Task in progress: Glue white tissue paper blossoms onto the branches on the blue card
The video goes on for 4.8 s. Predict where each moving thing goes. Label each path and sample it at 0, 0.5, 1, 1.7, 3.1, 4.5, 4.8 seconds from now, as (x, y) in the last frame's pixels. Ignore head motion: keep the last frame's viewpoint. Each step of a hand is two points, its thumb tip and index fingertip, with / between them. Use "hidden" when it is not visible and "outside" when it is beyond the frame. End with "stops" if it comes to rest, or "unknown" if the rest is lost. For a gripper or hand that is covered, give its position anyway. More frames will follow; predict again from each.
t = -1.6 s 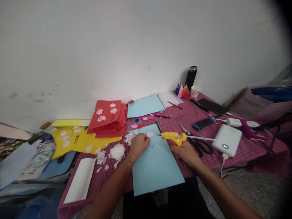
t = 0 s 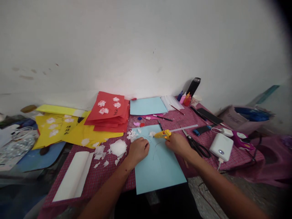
yellow hot glue gun: (164, 134) (164, 133) (169, 134) (177, 135) stops
white tissue paper petal: hidden hidden hidden (135, 132) (155, 136) stops
left hand: (148, 144)/(147, 146) (148, 144)/(147, 146) (148, 145)/(147, 147) (134, 133)/(136, 132) (155, 139)/(156, 139) (155, 137)/(155, 138) (154, 137)/(155, 136)
right hand: (169, 141)/(170, 140) (170, 140)/(170, 139) (172, 140)/(174, 140) (176, 145)/(178, 150) (176, 145)/(175, 147) stops

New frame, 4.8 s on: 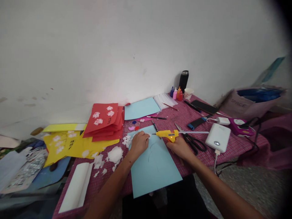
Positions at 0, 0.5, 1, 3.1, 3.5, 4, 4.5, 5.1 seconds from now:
yellow hot glue gun: (168, 134) (169, 134) (171, 134) hidden (178, 133) stops
left hand: (147, 139)/(149, 138) (144, 141)/(146, 136) (142, 140)/(142, 141) (125, 156)/(127, 158) (125, 154)/(128, 155) (121, 151)/(122, 150) (123, 153)/(125, 151) (127, 162)/(133, 159)

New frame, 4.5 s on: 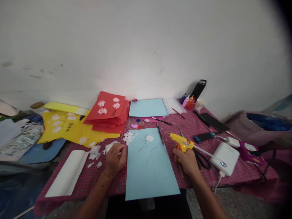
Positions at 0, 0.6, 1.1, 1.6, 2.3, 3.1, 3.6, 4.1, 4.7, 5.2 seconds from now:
yellow hot glue gun: (182, 142) (183, 142) (182, 142) (182, 142) (182, 142) (183, 142) (183, 143) (182, 143) (182, 143) (170, 146)
white tissue paper petal: hidden hidden hidden hidden hidden hidden hidden (124, 138) (134, 146) (153, 150)
left hand: (123, 149)/(126, 148) (126, 161)/(132, 159) (117, 145)/(120, 144) (124, 133)/(128, 132) (130, 134)/(132, 135) (123, 130)/(125, 130) (122, 141)/(123, 139) (123, 139)/(122, 142) (133, 147)/(132, 148) (150, 152)/(151, 153)
right hand: (174, 149)/(176, 155) (175, 149)/(175, 153) (173, 149)/(176, 156) (174, 148)/(176, 156) (173, 148)/(176, 157) (173, 149)/(176, 157) (173, 149)/(176, 156) (173, 149)/(177, 156) (172, 148)/(176, 155) (158, 154)/(159, 153)

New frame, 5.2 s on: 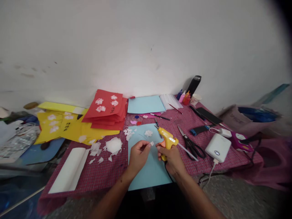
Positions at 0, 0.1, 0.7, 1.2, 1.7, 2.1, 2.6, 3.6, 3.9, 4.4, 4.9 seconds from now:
yellow hot glue gun: (168, 139) (168, 139) (168, 142) (167, 143) (164, 145) (164, 145) (166, 146) (173, 137) (170, 128) (161, 127) (160, 125)
white tissue paper petal: (152, 144) (153, 145) (155, 148) (154, 151) (153, 154) (154, 156) (154, 154) (145, 144) (144, 131) (143, 132) (144, 134)
left hand: (150, 145)/(150, 146) (151, 147)/(152, 147) (152, 150)/(154, 149) (153, 154)/(155, 150) (154, 158)/(157, 153) (153, 158)/(155, 157) (153, 155)/(153, 155) (144, 144)/(145, 144) (143, 131)/(144, 132) (141, 133)/(143, 133) (142, 135)/(144, 136)
right hand: (157, 147)/(159, 145) (156, 147)/(157, 145) (157, 149)/(159, 150) (156, 150)/(158, 152) (154, 154)/(157, 155) (155, 155)/(157, 156) (155, 155)/(156, 152) (166, 144)/(167, 147) (167, 133)/(166, 133) (163, 129)/(163, 128) (162, 127)/(163, 126)

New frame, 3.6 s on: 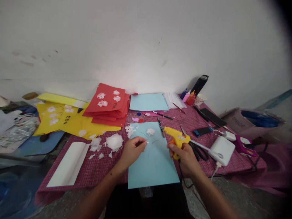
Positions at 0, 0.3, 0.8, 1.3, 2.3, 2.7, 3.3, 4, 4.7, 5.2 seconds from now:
yellow hot glue gun: (178, 137) (174, 127) (164, 126) (163, 124) (161, 126) (163, 125) (161, 127) (160, 127) (164, 127) (181, 134)
white tissue paper petal: (147, 142) (146, 129) stops
left hand: (147, 143)/(147, 143) (145, 129)/(146, 130) (143, 131)/(146, 132) stops
right hand: (170, 144)/(170, 147) (171, 132)/(169, 132) (166, 129)/(166, 127) (166, 126)/(166, 125) (165, 129)/(165, 127) (165, 127)/(165, 126) (165, 128)/(165, 127) (165, 128)/(164, 126) (166, 129)/(167, 127) (178, 140)/(176, 142)

